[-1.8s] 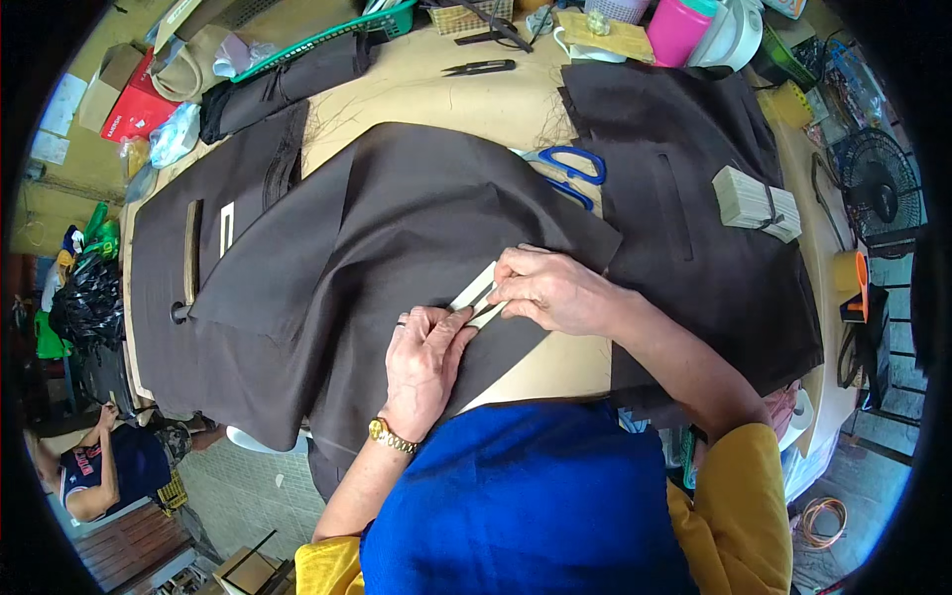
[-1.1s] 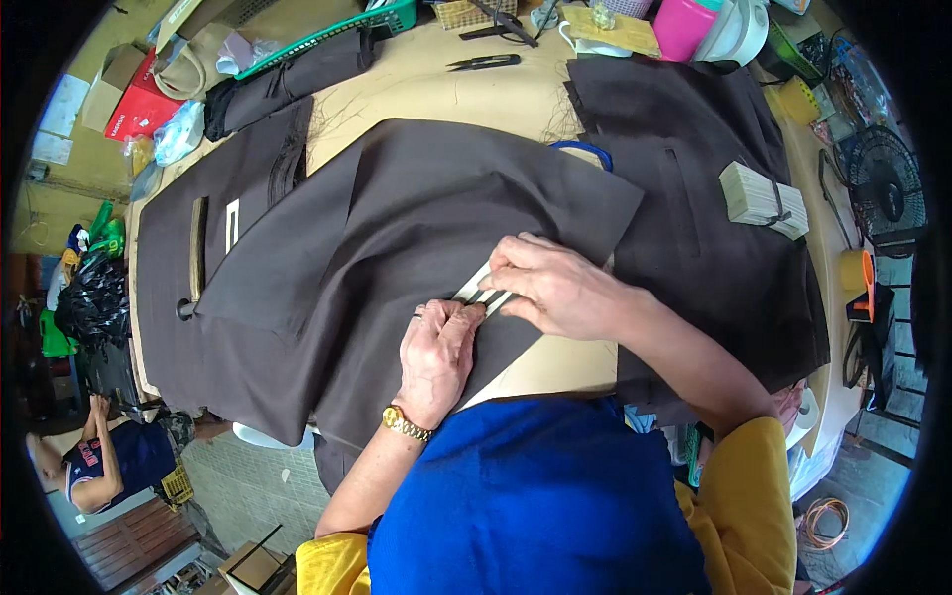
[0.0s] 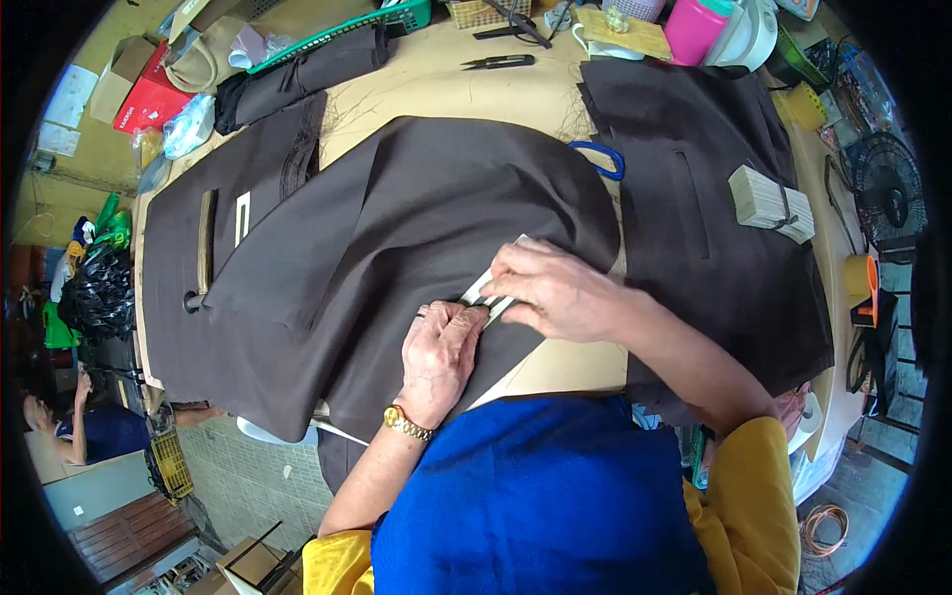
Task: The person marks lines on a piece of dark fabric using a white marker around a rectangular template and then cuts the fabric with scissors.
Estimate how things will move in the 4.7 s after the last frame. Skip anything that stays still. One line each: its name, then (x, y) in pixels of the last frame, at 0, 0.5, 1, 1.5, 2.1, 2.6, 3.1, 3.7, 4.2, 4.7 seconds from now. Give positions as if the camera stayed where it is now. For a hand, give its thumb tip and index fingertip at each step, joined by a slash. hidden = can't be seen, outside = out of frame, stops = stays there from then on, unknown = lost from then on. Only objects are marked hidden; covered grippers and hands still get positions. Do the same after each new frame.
dark brown fabric panel with pocket slit: (424, 253) (421, 252) (418, 254) (420, 256) (417, 257) (416, 263) (412, 269) (417, 263) stops
white slotted rectangular template: (492, 289) (494, 289) (492, 289) (490, 290) (486, 295) (486, 299) (484, 308) (501, 297) (504, 292) (507, 291)
left hand: (479, 323)/(481, 312) (472, 336)/(469, 317) (471, 334)/(472, 325) (470, 340)/(470, 328) (457, 381)/(462, 347) (454, 381)/(460, 345) (450, 376)/(449, 343) (495, 321)/(477, 298) (492, 310)/(483, 297) (498, 305)/(489, 291)
right hand: (506, 319)/(492, 297) (510, 328)/(495, 306) (514, 320)/(503, 305) (499, 337)/(484, 321) (497, 338)/(484, 323) (500, 334)/(487, 318) (541, 280)/(537, 270) (539, 291)/(526, 275) stops

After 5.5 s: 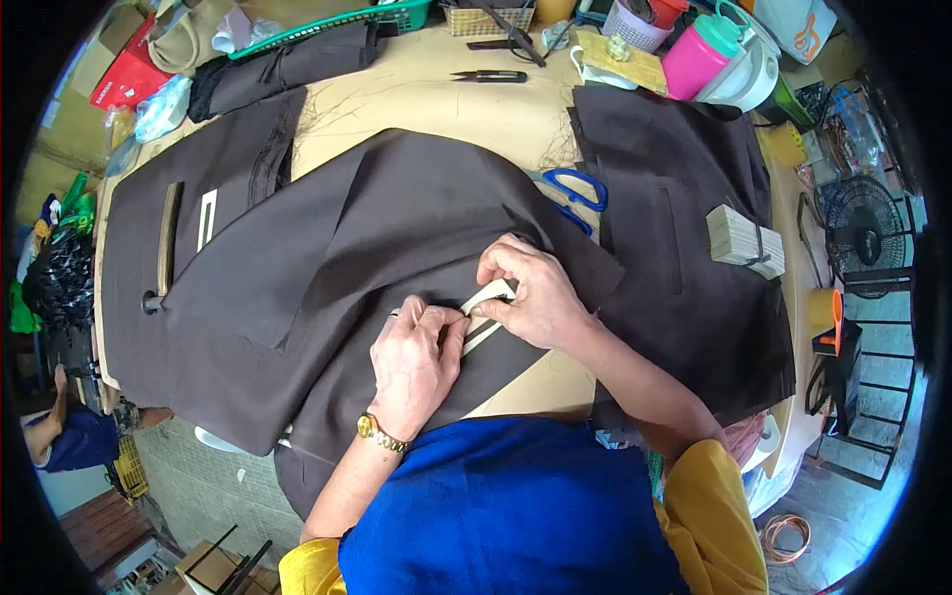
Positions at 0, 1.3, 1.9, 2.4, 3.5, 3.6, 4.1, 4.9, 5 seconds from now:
white slotted rectangular template: (486, 309) (469, 325) (461, 324) (459, 321) (449, 325) (449, 326) (447, 327) (460, 306) (459, 305)
left hand: (457, 325)/(453, 322) (436, 344)/(430, 341) (443, 325)/(435, 324) (430, 344)/(419, 344) (419, 357)/(407, 355) (419, 356)/(408, 355) (397, 359)/(378, 343) (441, 394)/(419, 338) (442, 395)/(417, 336)
right hand: (484, 308)/(491, 282) (476, 308)/(476, 287) (460, 307)/(459, 288) (459, 302)/(462, 286) (450, 322)/(447, 305) (450, 322)/(447, 305) (452, 320)/(446, 306) (438, 376)/(433, 326) (442, 369)/(441, 314)

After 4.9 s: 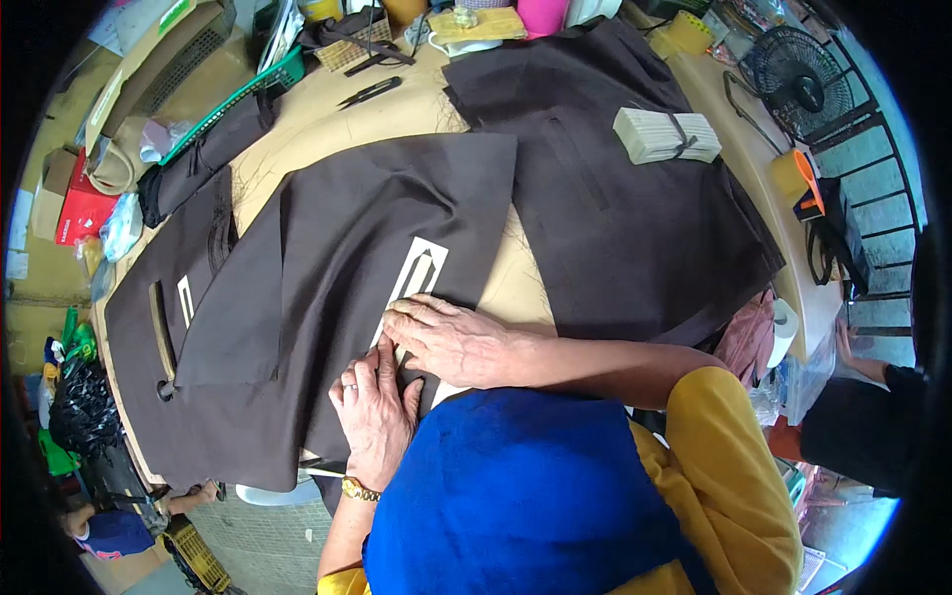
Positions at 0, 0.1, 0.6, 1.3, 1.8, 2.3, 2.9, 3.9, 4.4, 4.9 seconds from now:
dark brown fabric panel with pocket slit: (350, 275) (349, 277) (343, 280) (335, 302) (324, 318) (328, 450) hidden (56, 311) (265, 359) (310, 404)
white slotted rectangular template: (408, 297) (407, 297) (408, 295) (402, 300) (396, 325) hidden hidden hidden (425, 432) hidden
left hand: (421, 382)/(382, 338) (422, 383)/(380, 337) (448, 378)/(390, 313) (449, 403)/(400, 332) (412, 426)/(406, 376) (247, 524)/(230, 491) unknown
right hand: (411, 366)/(390, 323) (412, 359)/(393, 311) (413, 344)/(396, 294) (427, 310)/(415, 251) (455, 346)/(430, 268) (537, 284)/(508, 255) unknown

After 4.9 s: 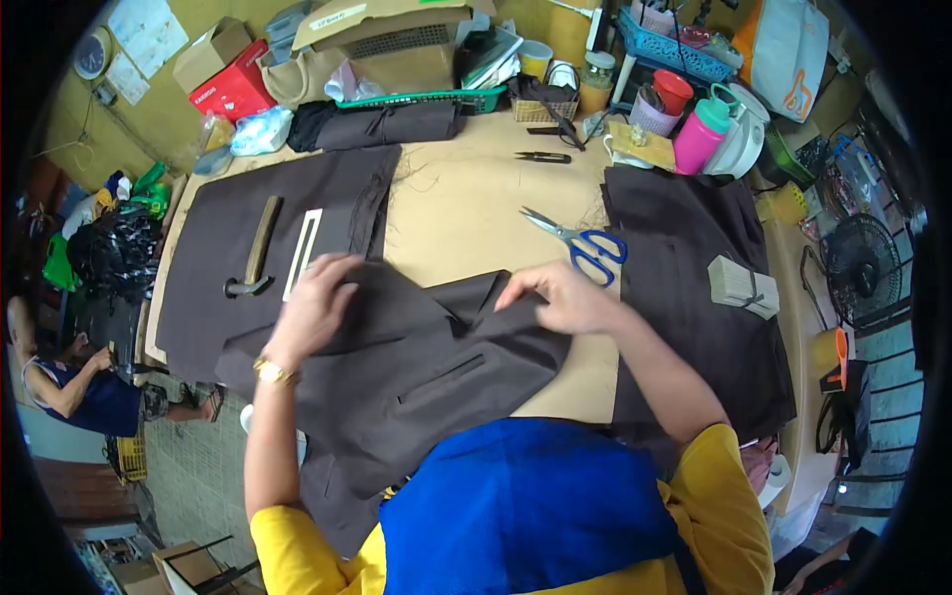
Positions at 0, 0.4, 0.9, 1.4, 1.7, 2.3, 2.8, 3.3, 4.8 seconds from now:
dark brown fabric panel with pocket slit: (394, 372) (420, 359) (466, 408) (474, 392) (489, 390) (521, 368) (612, 290) (589, 288) (548, 335)
left hand: (354, 296)/(352, 265) (381, 268)/(375, 257) (460, 313)/(458, 274) (501, 349)/(518, 350) (509, 355)/(520, 347) (535, 343)/(494, 321) (543, 368)/(549, 350) (593, 205)/(579, 209) (580, 247)/(575, 217)
right hand: (523, 319)/(506, 311) (514, 387)/(493, 383) (507, 344)/(502, 336) (560, 372)/(544, 365) (551, 351)/(545, 340) (554, 265)/(554, 244) (719, 82)/(718, 68) (674, 108)/(671, 106) (617, 204)/(619, 197)

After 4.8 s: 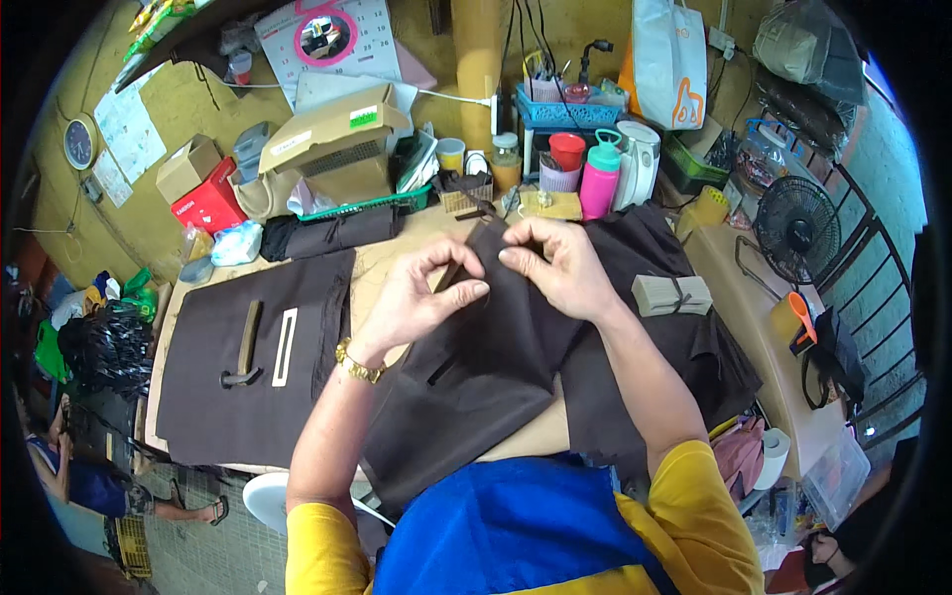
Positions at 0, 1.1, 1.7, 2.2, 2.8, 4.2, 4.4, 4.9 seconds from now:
dark brown fabric panel with pocket slit: (476, 364) (488, 362) (498, 356) (502, 360) (500, 362) (500, 359) (502, 356) (394, 244)
left hand: (485, 294)/(478, 273) (450, 376)/(436, 319) (386, 375)/(375, 336) (389, 372)/(373, 327) (391, 387)/(386, 358) (377, 369)/(367, 361) (373, 367)/(363, 359) (215, 290)/(210, 274)
right hand: (506, 256)/(509, 250) (560, 224)/(564, 226) (653, 235)/(655, 239) (653, 248)/(654, 251) (651, 249)/(654, 252) (673, 262)/(678, 267) (670, 260)/(675, 265) (594, 155)/(599, 161)

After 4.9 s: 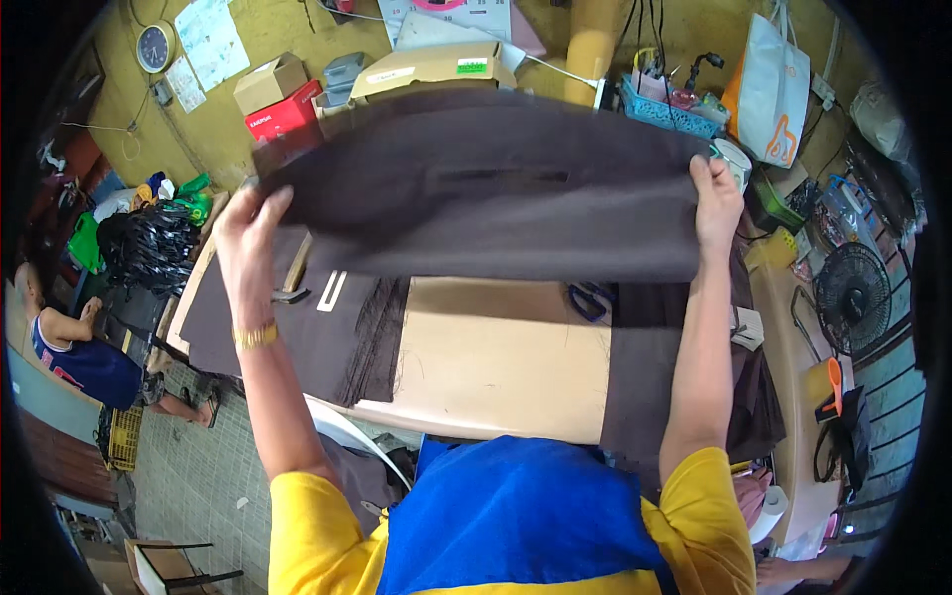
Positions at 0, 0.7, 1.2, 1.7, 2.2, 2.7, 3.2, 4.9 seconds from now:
dark brown fabric panel with pocket slit: (491, 193) (464, 356) (477, 356) (475, 357) (476, 345) (426, 294) (474, 325) (674, 361)
tied bundle of cream card templates: (745, 327) (745, 327) (745, 327) (745, 327) (745, 327) (745, 327) (745, 327) (717, 322)
left hand: (285, 199)/(282, 182) (310, 333)/(303, 333) (435, 308)/(421, 270) (426, 299)/(416, 293) (421, 290)/(415, 276) (371, 277)/(357, 275) (414, 338)/(417, 309) (639, 372)/(650, 336)
right hand: (695, 163)/(698, 170) (560, 254)/(563, 243) (554, 253)/(557, 240) (557, 262)/(557, 243) (561, 246)/(568, 220) (477, 339)/(495, 309) (549, 347)/(542, 308) (728, 347)/(730, 308)

